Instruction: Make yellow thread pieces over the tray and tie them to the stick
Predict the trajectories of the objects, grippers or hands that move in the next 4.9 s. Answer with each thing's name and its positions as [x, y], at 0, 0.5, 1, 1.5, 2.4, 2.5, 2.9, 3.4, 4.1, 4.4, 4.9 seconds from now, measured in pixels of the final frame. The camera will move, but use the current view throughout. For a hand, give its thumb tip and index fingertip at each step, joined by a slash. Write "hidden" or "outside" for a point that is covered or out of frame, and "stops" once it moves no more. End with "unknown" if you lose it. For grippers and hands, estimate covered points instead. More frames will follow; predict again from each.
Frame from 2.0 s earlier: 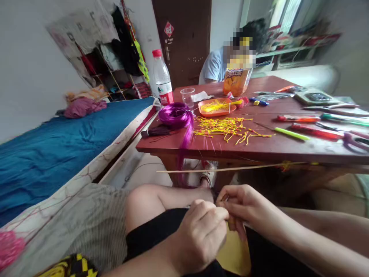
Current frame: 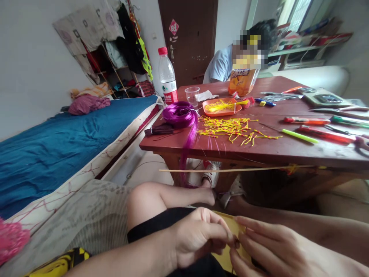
thin dark wire with yellow thread: [236, 244] [236, 246] [235, 248] [235, 238] hidden hidden hidden [226, 230] [223, 233] [223, 233] [223, 230]
left hand: [235, 242]/[230, 241] [228, 239]/[241, 247] [241, 245]/[235, 245] [229, 237]/[235, 249] [230, 246]/[233, 255] [226, 237]/[228, 244] [221, 226]/[226, 236] [213, 228]/[219, 225] [218, 234]/[221, 239] stops
right hand: [255, 258]/[232, 259] [220, 207]/[228, 223] [259, 258]/[230, 256] [228, 221]/[230, 229] [222, 216]/[230, 232] [225, 227]/[228, 229] [230, 223]/[227, 236] [224, 232]/[229, 244] [226, 230]/[229, 247] [225, 230]/[229, 248] [225, 234]/[225, 243]

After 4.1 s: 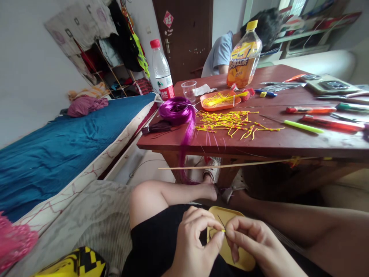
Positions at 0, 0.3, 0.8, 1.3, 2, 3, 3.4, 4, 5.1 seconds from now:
left hand: [218, 231]/[222, 236] [218, 230]/[222, 237] [218, 229]/[222, 235] [217, 230]/[222, 240] [222, 232]/[224, 229] [221, 235]/[220, 237] [225, 223]/[223, 222] [229, 227]/[222, 231] [228, 233]/[223, 232]
right hand: [226, 228]/[230, 244] [225, 227]/[230, 245] [226, 231]/[227, 240] [230, 237]/[223, 235] [227, 227]/[230, 243] [225, 233]/[229, 245] [226, 230]/[230, 243] [229, 230]/[228, 235] [225, 236]/[228, 247]

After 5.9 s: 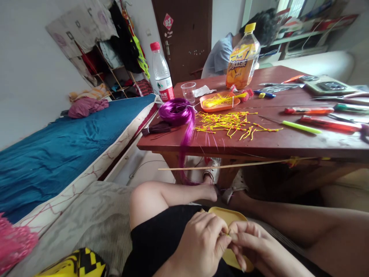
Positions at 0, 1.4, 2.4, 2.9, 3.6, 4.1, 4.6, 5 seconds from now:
thin dark wire with yellow thread: [228, 233] [225, 235] [224, 233] [224, 229] [224, 222] [224, 221] [218, 223] [220, 231]
left hand: [231, 234]/[227, 242] [222, 239]/[224, 248] [225, 231]/[219, 243] [225, 224]/[218, 241] [226, 235]/[226, 236] [228, 240]/[232, 248] [226, 245]/[227, 247] [213, 232]/[214, 244]
right hand: [228, 232]/[232, 248] [222, 238]/[231, 251] [224, 239]/[227, 249] [222, 242]/[228, 250] [224, 225]/[225, 232] [225, 228]/[222, 226] unknown

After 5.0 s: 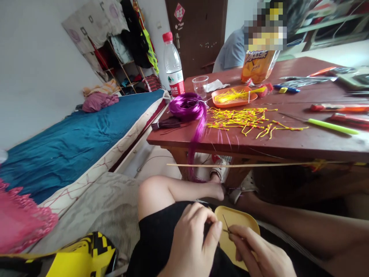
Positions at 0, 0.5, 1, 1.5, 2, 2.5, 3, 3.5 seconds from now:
thin dark wire with yellow thread: [228, 230] [230, 234] [231, 238] [229, 240] [230, 248] [232, 245] [234, 243] [233, 246]
left hand: [222, 230]/[222, 242] [221, 226]/[225, 244] [233, 238]/[227, 250] [230, 236]/[226, 250] [232, 234]/[226, 250] [228, 237]/[230, 259] [235, 239]/[232, 257] [232, 243]/[230, 262]
right hand: [237, 236]/[228, 234] [225, 240]/[227, 256] [234, 242]/[238, 258] [234, 244]/[234, 260] [231, 252]/[231, 258] [235, 253]/[235, 263] [236, 246]/[237, 252] [235, 250]/[234, 259]

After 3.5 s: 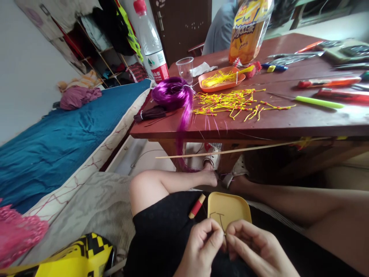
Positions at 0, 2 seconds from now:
left hand: [223, 230]/[222, 247] [236, 215]/[232, 231]

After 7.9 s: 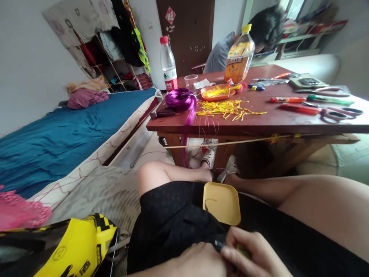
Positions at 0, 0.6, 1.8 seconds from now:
right hand: [221, 247]/[235, 263] [222, 238]/[233, 256] [226, 254]/[241, 267]

